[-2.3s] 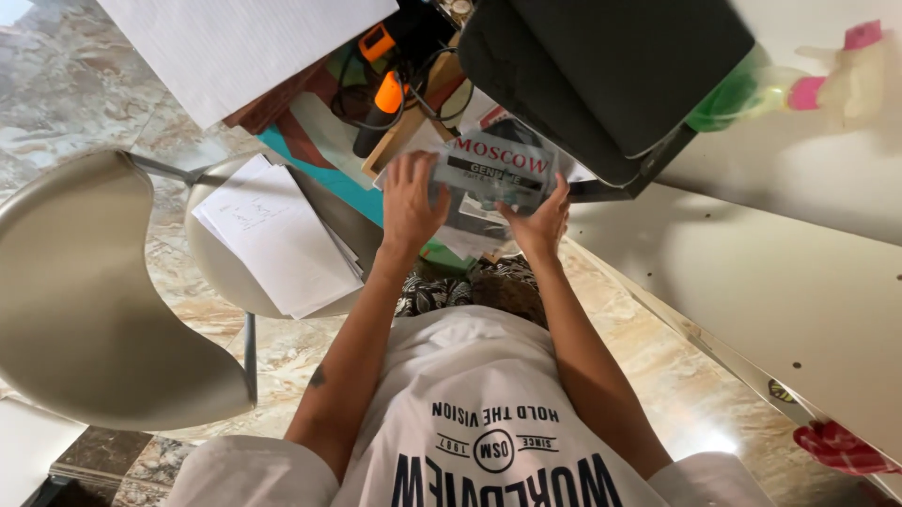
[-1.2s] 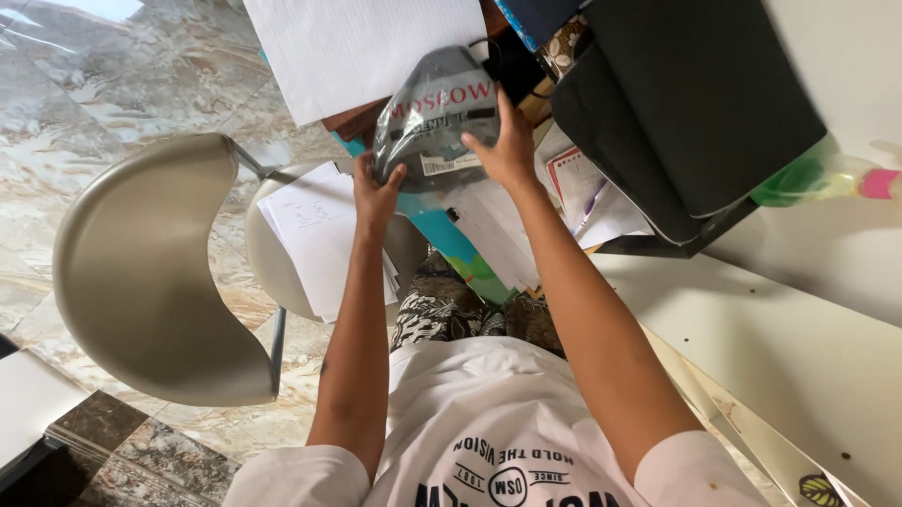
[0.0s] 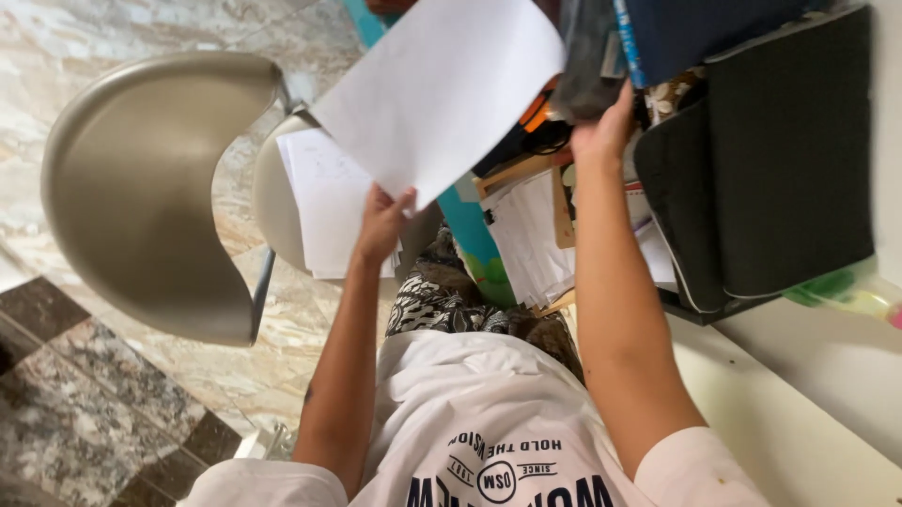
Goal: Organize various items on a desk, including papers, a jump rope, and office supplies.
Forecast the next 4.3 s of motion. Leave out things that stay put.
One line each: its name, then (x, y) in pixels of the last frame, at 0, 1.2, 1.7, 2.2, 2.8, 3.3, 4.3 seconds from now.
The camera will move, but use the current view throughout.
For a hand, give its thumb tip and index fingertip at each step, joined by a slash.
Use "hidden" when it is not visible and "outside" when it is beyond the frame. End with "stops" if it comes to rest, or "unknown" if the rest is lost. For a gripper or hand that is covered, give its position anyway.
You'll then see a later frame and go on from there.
dark part in clear MOSCOW plastic bag: (589, 56) (515, 91) (515, 91) (515, 91) (548, 57) (508, 235) (563, 227)
white lined sheet of paper: (437, 92) (456, 130) (442, 107) (474, 127) (396, 28) (418, 3) (444, 31)
left hand: (411, 189)/(405, 176) (399, 222)/(397, 209) (398, 208)/(395, 195) (399, 173)/(400, 157) (324, 73)/(305, 58) (352, 28)/(348, 11) (426, 156)/(401, 117)
right hand: (632, 74)/(611, 54) (518, 221)/(522, 208) (474, 184)/(489, 166) (507, 192)/(512, 169) (569, 113)/(564, 102) (553, 267)/(544, 246) (474, 133)/(475, 118)

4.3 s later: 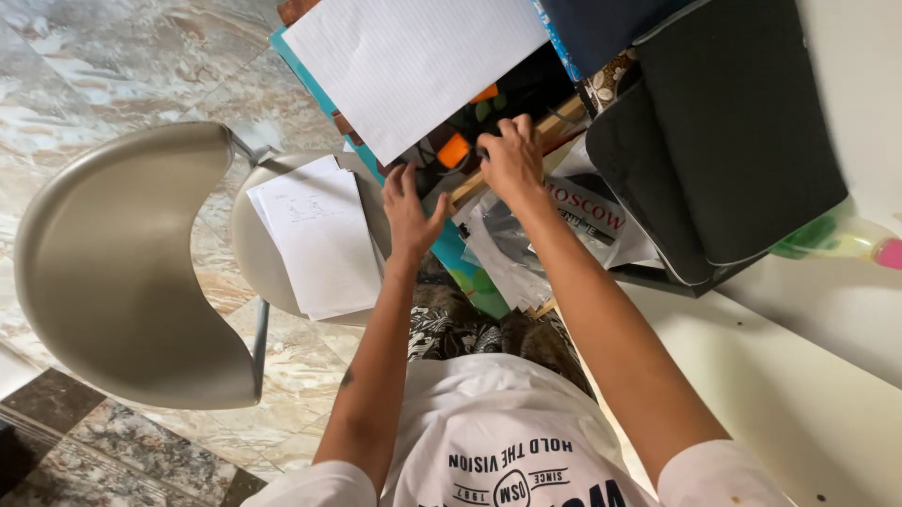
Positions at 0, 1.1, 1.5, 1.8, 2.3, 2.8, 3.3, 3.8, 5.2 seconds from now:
black jump rope with orange handles: (462, 141) (465, 185) (466, 194) (464, 182) (487, 205) (488, 234) (432, 270) (416, 325) (316, 427)
left hand: (443, 194)/(412, 163) (456, 199)/(459, 194) (460, 216)/(464, 215) (438, 195)/(438, 193) (443, 189)/(426, 183) (432, 216)/(433, 210) (337, 297)/(331, 274) (281, 432)/(286, 431) outside
right hand: (484, 161)/(484, 147) (507, 130)/(537, 115) (492, 122)/(526, 120) (504, 108)/(512, 118) (551, 140)/(542, 155) (540, 218)/(535, 213) (563, 242)/(562, 226) (599, 289)/(579, 286) (435, 347)/(416, 345)

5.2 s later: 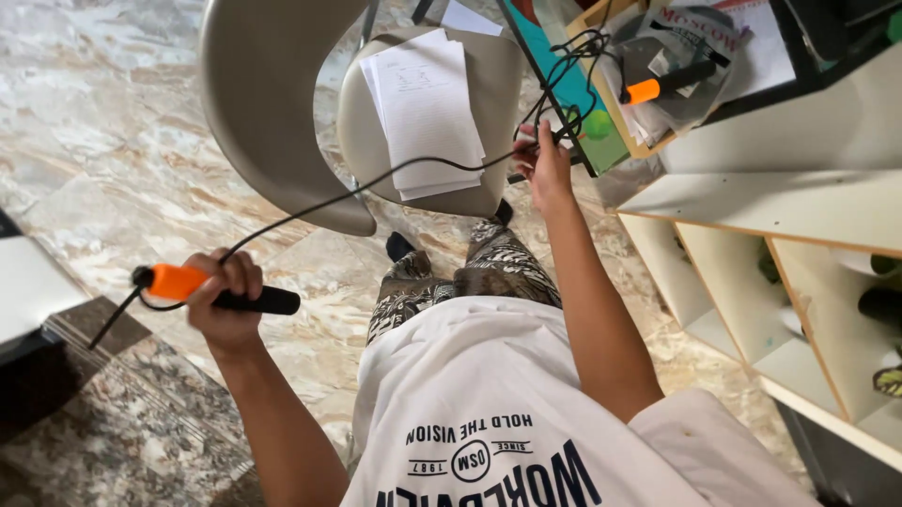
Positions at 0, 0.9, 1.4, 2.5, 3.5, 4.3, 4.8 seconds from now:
black jump rope with orange handles: (437, 161) (520, 194) (507, 180) (642, 58) outside (551, 58) (509, 48)
thin black power cable: (592, 42) (592, 42) hidden (722, 60) outside hidden hidden
left hand: (214, 283)/(221, 291) (538, 174)/(534, 171) (525, 176)/(522, 166) (656, 37)/(650, 23) outside outside (438, 38)/(414, 33)
right hand: (544, 124)/(523, 130) (528, 245)/(530, 242) (557, 85)/(552, 88) outside outside (576, 46)/(573, 58) (635, 22)/(628, 31)

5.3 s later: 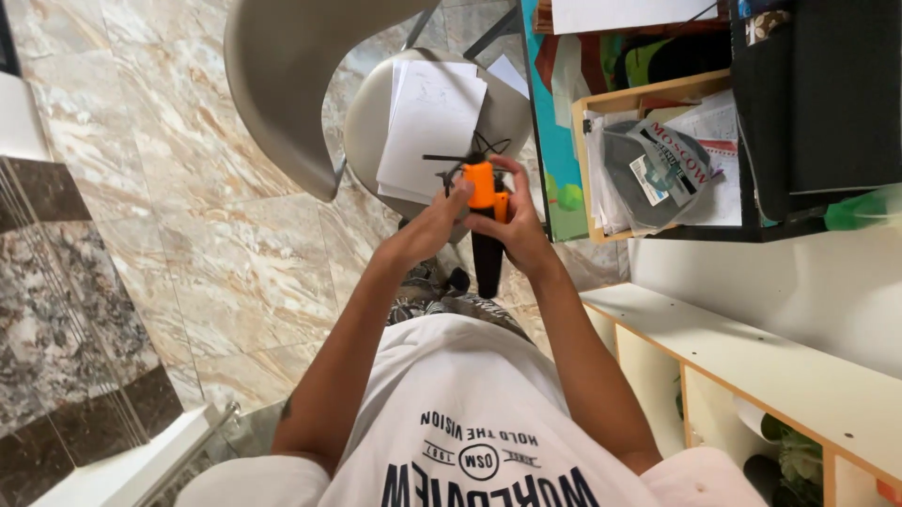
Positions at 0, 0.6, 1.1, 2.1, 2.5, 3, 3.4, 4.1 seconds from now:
black jump rope with orange handles: (483, 204) (526, 270) (624, 258) (514, 240) (465, 244) (483, 228) (501, 238) (469, 226)
left hand: (465, 185)/(465, 184) (503, 292)/(514, 205) (431, 253)/(434, 258) (417, 225)/(438, 232) (410, 192)/(425, 200) (303, 163)/(324, 147) (362, 171)/(372, 154) (308, 160)/(326, 178)
right hand: (464, 229)/(480, 167) (531, 275)/(504, 219) (647, 244)/(661, 196) (545, 222)/(575, 198) (469, 267)/(480, 222) (523, 239)/(544, 212) (537, 238)/(566, 216) (501, 239)/(519, 208)

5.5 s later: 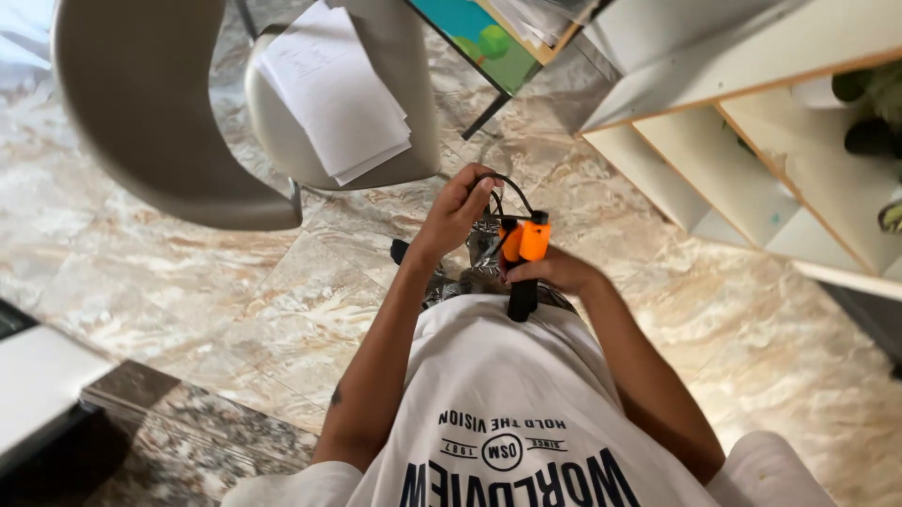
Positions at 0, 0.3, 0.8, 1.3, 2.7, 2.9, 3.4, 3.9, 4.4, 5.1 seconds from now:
black jump rope with orange handles: (519, 246) (560, 228) (617, 180) (625, 175) (629, 165) (663, 84) (675, 148) (685, 101) (690, 90) (657, 168)
left hand: (488, 182)/(500, 185) (511, 162)/(514, 159) (579, 155)/(562, 130) (605, 179)/(593, 139) (583, 137)/(575, 126) (612, 160)/(596, 158) (598, 162)/(595, 150) (603, 187)/(611, 145) (570, 188)/(561, 166) (610, 193)/(623, 159)
right hand: (508, 284)/(502, 263) (553, 267)/(542, 248) (606, 224)/(590, 208) (603, 214)/(588, 203) (658, 199)/(626, 171) (666, 103)/(678, 65) (670, 211)/(645, 174) (679, 128)/(711, 78) (680, 113)/(726, 51) (633, 226)/(624, 185)

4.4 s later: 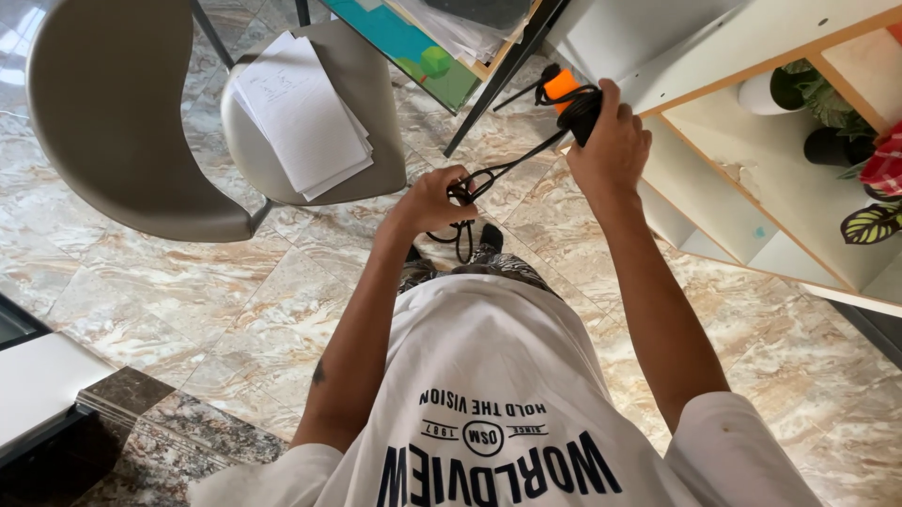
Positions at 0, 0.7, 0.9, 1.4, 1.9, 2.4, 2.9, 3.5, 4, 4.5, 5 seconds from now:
black jump rope with orange handles: (564, 120) (545, 193) (603, 216) (850, 302) outside outside outside outside outside hidden hidden
left hand: (474, 215)/(468, 195) (519, 217)/(527, 184) (573, 222)/(582, 203) (815, 302)/(812, 282) outside outside outside outside outside (580, 119)/(588, 97) (410, 70)/(412, 63)
right hand: (578, 139)/(604, 80) (536, 249)/(529, 209) (579, 247)/(627, 210) (780, 323)/(877, 294) outside outside outside outside outside (613, 93)/(613, 89) outside

